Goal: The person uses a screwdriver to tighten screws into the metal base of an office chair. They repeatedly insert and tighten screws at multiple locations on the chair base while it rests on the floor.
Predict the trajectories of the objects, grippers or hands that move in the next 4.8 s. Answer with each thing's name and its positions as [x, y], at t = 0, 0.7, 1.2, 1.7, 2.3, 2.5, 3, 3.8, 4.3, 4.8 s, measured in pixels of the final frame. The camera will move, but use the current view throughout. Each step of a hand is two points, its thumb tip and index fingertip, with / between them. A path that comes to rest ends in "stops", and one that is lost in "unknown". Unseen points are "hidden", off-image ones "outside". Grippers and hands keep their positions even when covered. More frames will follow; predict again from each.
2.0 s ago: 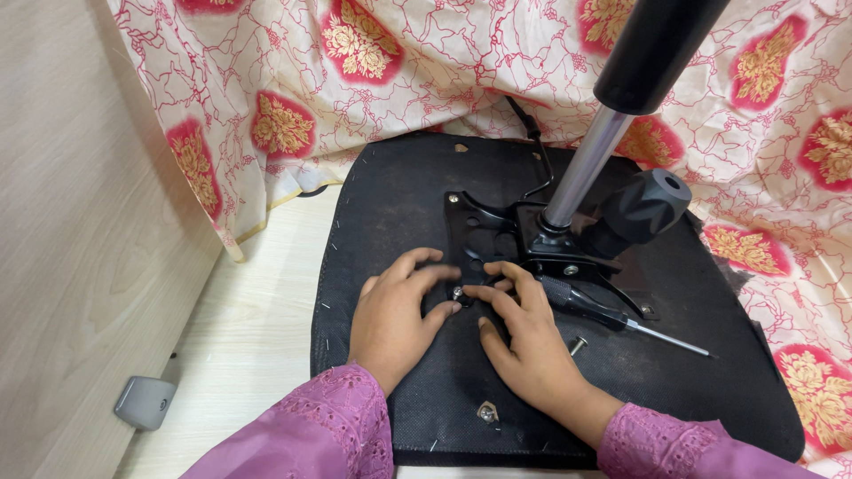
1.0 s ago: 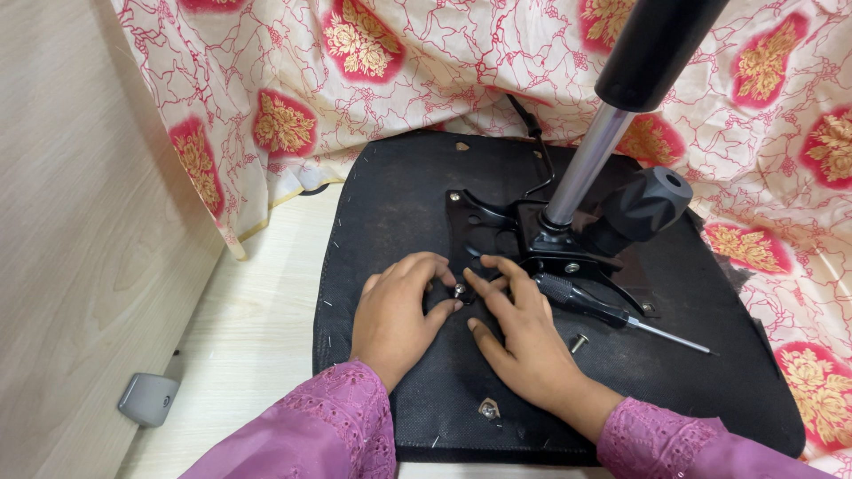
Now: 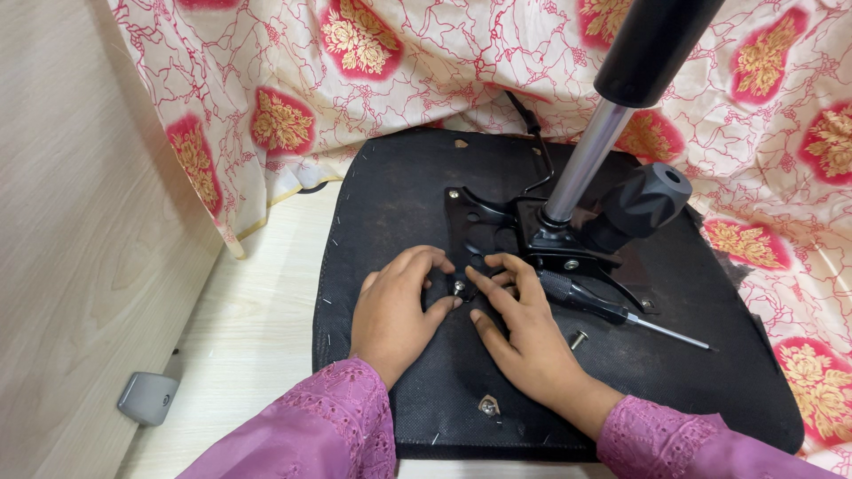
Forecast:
black-handled screwdriver: [616, 314] [616, 314] [616, 314] [616, 314] [553, 286] [553, 285] [533, 218] [522, 212] [525, 209] [516, 206]
right hand: [475, 319]/[468, 274] [473, 322]/[463, 284] [460, 303]/[463, 284] [464, 298]/[458, 283] [586, 319]/[540, 263] [592, 307]/[544, 256] [538, 246]/[543, 165] [518, 238]/[591, 141] [523, 230]/[595, 134] [516, 225]/[585, 120]

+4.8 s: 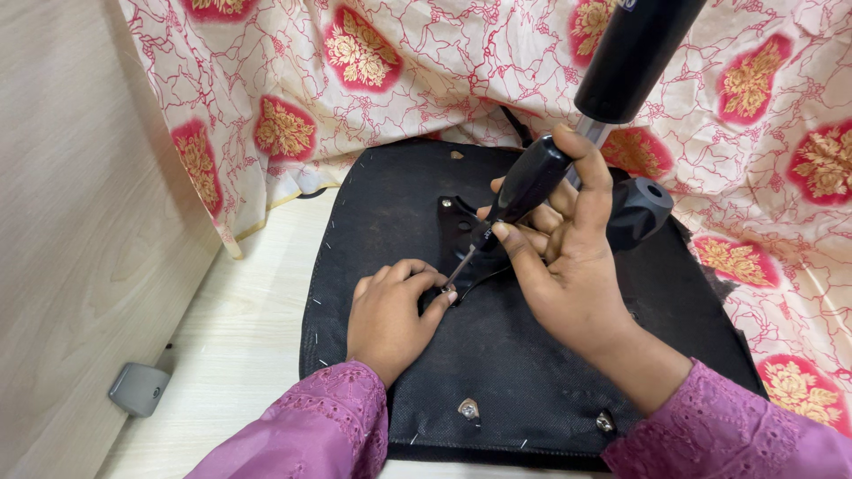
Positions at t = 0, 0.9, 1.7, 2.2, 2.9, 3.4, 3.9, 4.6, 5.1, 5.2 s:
black-handled screwdriver: [503, 214] [498, 212] [483, 213] [481, 217] [481, 217] [479, 215] [483, 217] [482, 208] [490, 212] [492, 214]
right hand: [505, 233]/[567, 137] [506, 229]/[559, 130] [508, 178]/[528, 121] [503, 164]/[516, 115] [504, 157]/[508, 126] [494, 168]/[507, 124] [503, 159]/[510, 126] [530, 155]/[525, 113] [550, 148]/[527, 118] [527, 137]/[524, 112]

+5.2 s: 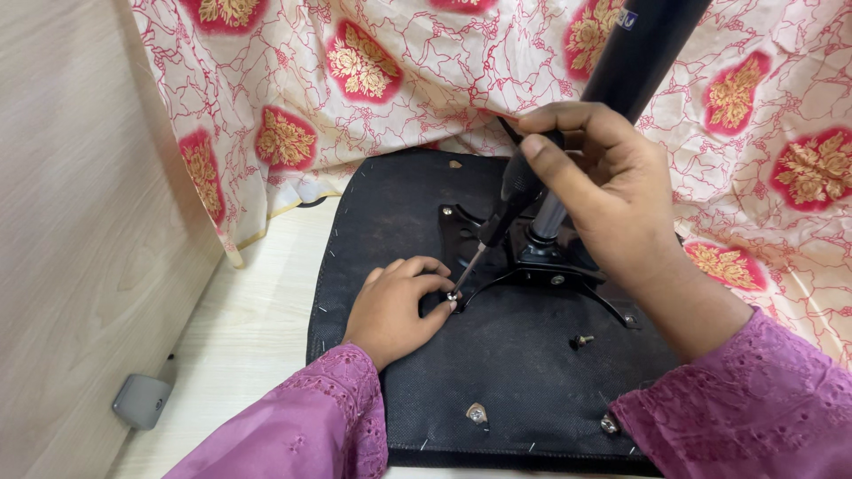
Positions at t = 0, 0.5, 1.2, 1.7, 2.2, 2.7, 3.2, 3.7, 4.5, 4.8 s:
black-handled screwdriver: [499, 218] [494, 220] [481, 218] [485, 218] [484, 219] [482, 214] [484, 215] stops
right hand: [531, 146]/[527, 123] [518, 157]/[519, 125] [519, 161]/[516, 124] [524, 154]/[509, 124] [533, 155]/[517, 128] [528, 145]/[514, 119] [527, 146]/[507, 125] [515, 148]/[508, 124] [525, 147]/[520, 102] [508, 137]/[520, 116]

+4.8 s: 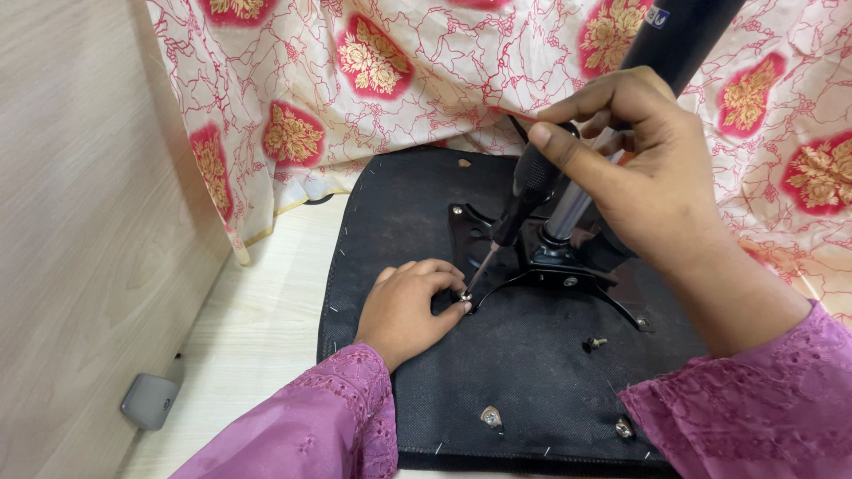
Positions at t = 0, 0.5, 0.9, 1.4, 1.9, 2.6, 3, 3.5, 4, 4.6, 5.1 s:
left hand: [465, 308]/[460, 294] [465, 307]/[460, 293] [462, 305]/[460, 295] [467, 309]/[456, 302] [468, 309]/[457, 301] [470, 307]/[456, 299] [472, 308]/[454, 302] [471, 308]/[456, 305] [474, 309]/[457, 299] [470, 308]/[455, 301] [474, 308]/[445, 304]
right hand: [535, 132]/[547, 110] [542, 139]/[549, 117] [546, 142]/[554, 120] [553, 148]/[545, 101] [563, 142]/[550, 112] [540, 153]/[542, 120] [542, 152]/[541, 111] [543, 153]/[534, 115] [545, 158]/[546, 120] [567, 153]/[540, 120] [537, 192]/[542, 115]

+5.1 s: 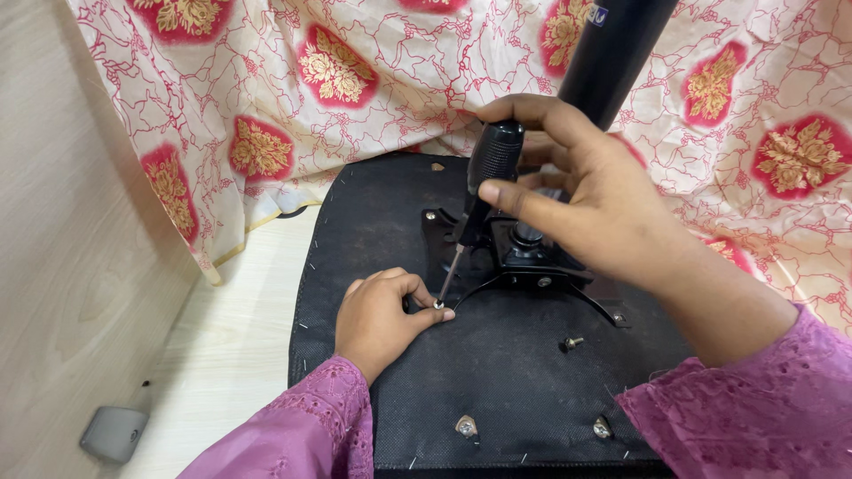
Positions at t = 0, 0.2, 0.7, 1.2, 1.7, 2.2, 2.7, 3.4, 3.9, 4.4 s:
black-handled screwdriver: [475, 218] [499, 214] [584, 201] [585, 195] [567, 215] [569, 218] [673, 200] [693, 235] [692, 243] [676, 221]
silver screw: [438, 305] [436, 304] [433, 269] hidden hidden hidden hidden hidden hidden hidden
left hand: [451, 317]/[423, 315] [449, 318]/[438, 308] [452, 275]/[437, 275] [537, 306]/[549, 300] [563, 331]/[572, 312] [582, 338]/[588, 331] [543, 319]/[557, 310] [551, 320]/[563, 310] [548, 321]/[561, 312] [542, 317]/[554, 313]
right hand: [493, 199]/[492, 121] [520, 194]/[545, 119] [649, 182]/[656, 166] [650, 185]/[665, 181] [632, 204]/[643, 196] [636, 197]/[635, 195] [735, 115]/[732, 106] [698, 211]/[780, 177] [690, 223]/[782, 185] [670, 201]/[749, 157]

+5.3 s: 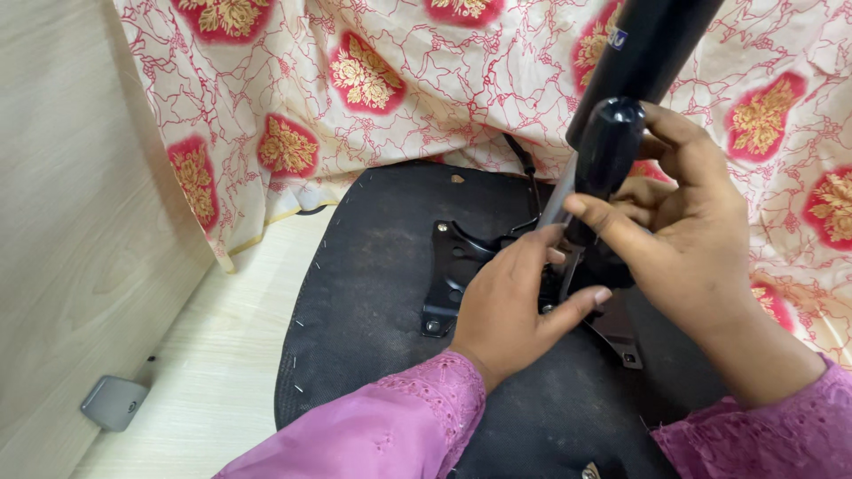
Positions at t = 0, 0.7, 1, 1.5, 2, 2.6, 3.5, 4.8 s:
black-handled screwdriver: [586, 216] [486, 155] [478, 157] [479, 156] [479, 155] [480, 157] [467, 142] [470, 135]
left hand: [602, 298]/[560, 231] [487, 187]/[466, 147] [480, 187]/[470, 153] [475, 208]/[469, 176] [449, 225]/[446, 219] [450, 226]/[442, 197] [450, 223]/[448, 213] [450, 208]/[447, 197]
right hand: [580, 200]/[633, 98] [499, 140]/[523, 76] [488, 149]/[507, 91] [496, 149]/[520, 76] [492, 151]/[518, 84] [497, 155]/[521, 94] [475, 110]/[488, 85] [474, 131]/[492, 67]

